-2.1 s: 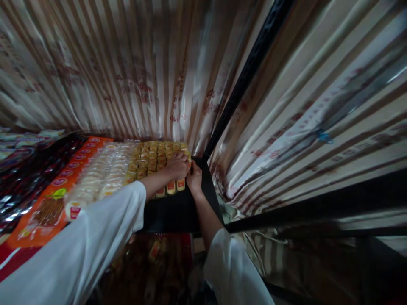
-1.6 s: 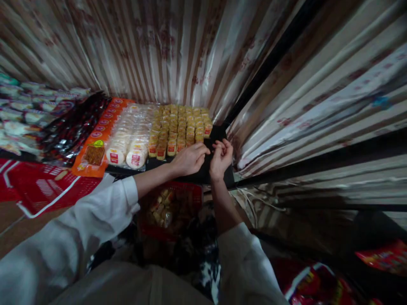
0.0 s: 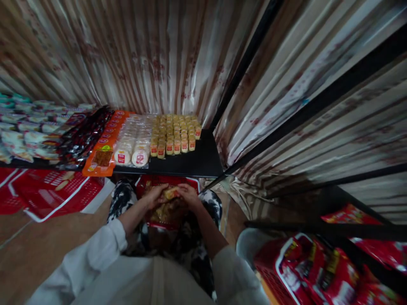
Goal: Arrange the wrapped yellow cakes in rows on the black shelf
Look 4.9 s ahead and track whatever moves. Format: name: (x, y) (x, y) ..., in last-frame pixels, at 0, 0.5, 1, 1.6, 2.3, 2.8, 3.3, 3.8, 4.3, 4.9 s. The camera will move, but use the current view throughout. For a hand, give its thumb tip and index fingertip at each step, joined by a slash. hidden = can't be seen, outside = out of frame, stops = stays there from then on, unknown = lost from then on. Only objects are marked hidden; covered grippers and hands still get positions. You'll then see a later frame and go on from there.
wrapped yellow cake with red label: (170, 194) (181, 175) (193, 168) (206, 142) (202, 135) (201, 134) (201, 133) (198, 135) stops
left hand: (170, 186)/(172, 189) (180, 180)/(181, 175) (191, 170)/(192, 163) (203, 140)/(208, 132) (202, 144)/(206, 140) unknown
right hand: (176, 188)/(177, 187) (184, 178)/(183, 175) (196, 171)/(197, 162) (207, 145)/(207, 141) (202, 138)/(201, 135) unknown

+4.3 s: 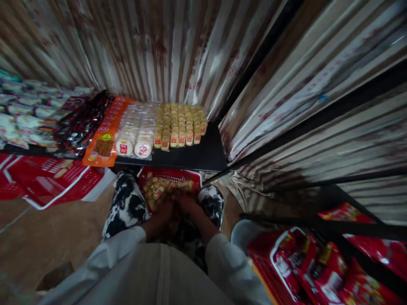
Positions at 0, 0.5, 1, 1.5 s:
wrapped yellow cake with red label: hidden (176, 187) (186, 180) (197, 171)
right hand: (178, 207)/(174, 203) (181, 183)/(179, 182) (193, 178)/(191, 174) (204, 170)/(201, 165)

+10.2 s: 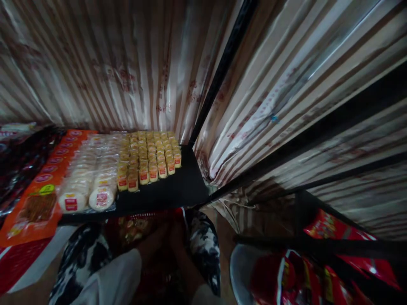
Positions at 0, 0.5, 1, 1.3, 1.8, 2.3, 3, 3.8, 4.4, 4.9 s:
wrapped yellow cake with red label: hidden hidden (179, 205) (186, 172) (179, 164) stops
wrapped yellow cake with red label: hidden hidden hidden hidden hidden hidden hidden hidden (165, 224) (138, 232)

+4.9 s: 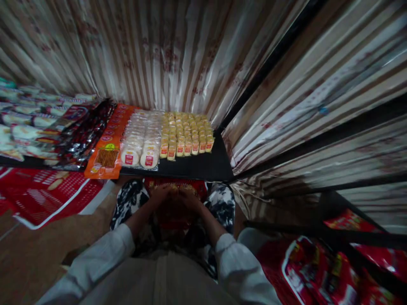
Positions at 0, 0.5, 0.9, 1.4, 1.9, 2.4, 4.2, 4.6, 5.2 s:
wrapped yellow cake with red label: (174, 192) (186, 191) (196, 185) (191, 168) (182, 153) stops
wrapped yellow cake with red label: hidden hidden hidden hidden hidden hidden hidden (172, 200) (185, 179)
left hand: (172, 187)/(174, 190) (187, 187)/(184, 184) (196, 184)/(193, 178) (188, 172)/(186, 163) (180, 166)/(183, 159) (180, 165)/(183, 158) unknown
right hand: (177, 197)/(172, 193) (190, 195)/(185, 191) (200, 189)/(196, 186) (193, 173)/(191, 168) (184, 158)/(184, 153) (185, 158)/(184, 157) (178, 207)/(173, 205) (180, 201)/(176, 192) (189, 188)/(189, 177)

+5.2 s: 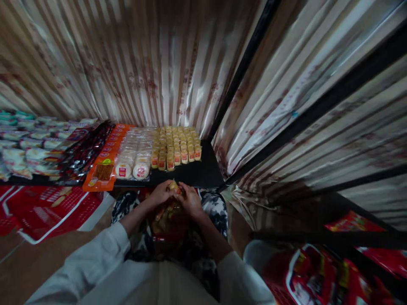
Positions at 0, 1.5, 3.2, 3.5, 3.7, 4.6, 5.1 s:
wrapped yellow cake with red label: (174, 187) (178, 162) stops
wrapped yellow cake with red label: hidden hidden hidden hidden (175, 197) (189, 165) (186, 160)
left hand: (176, 191)/(177, 188) (176, 174)/(180, 167) (171, 208)/(173, 204) (171, 209)/(173, 201) (172, 204)/(172, 200) (181, 182)/(185, 172) (181, 177)/(186, 167)
right hand: (178, 195)/(178, 185) (181, 166)/(181, 164) (175, 209)/(172, 205) (175, 207)/(171, 199) (177, 199)/(176, 190) (193, 168)/(192, 164) (189, 162)/(189, 158)

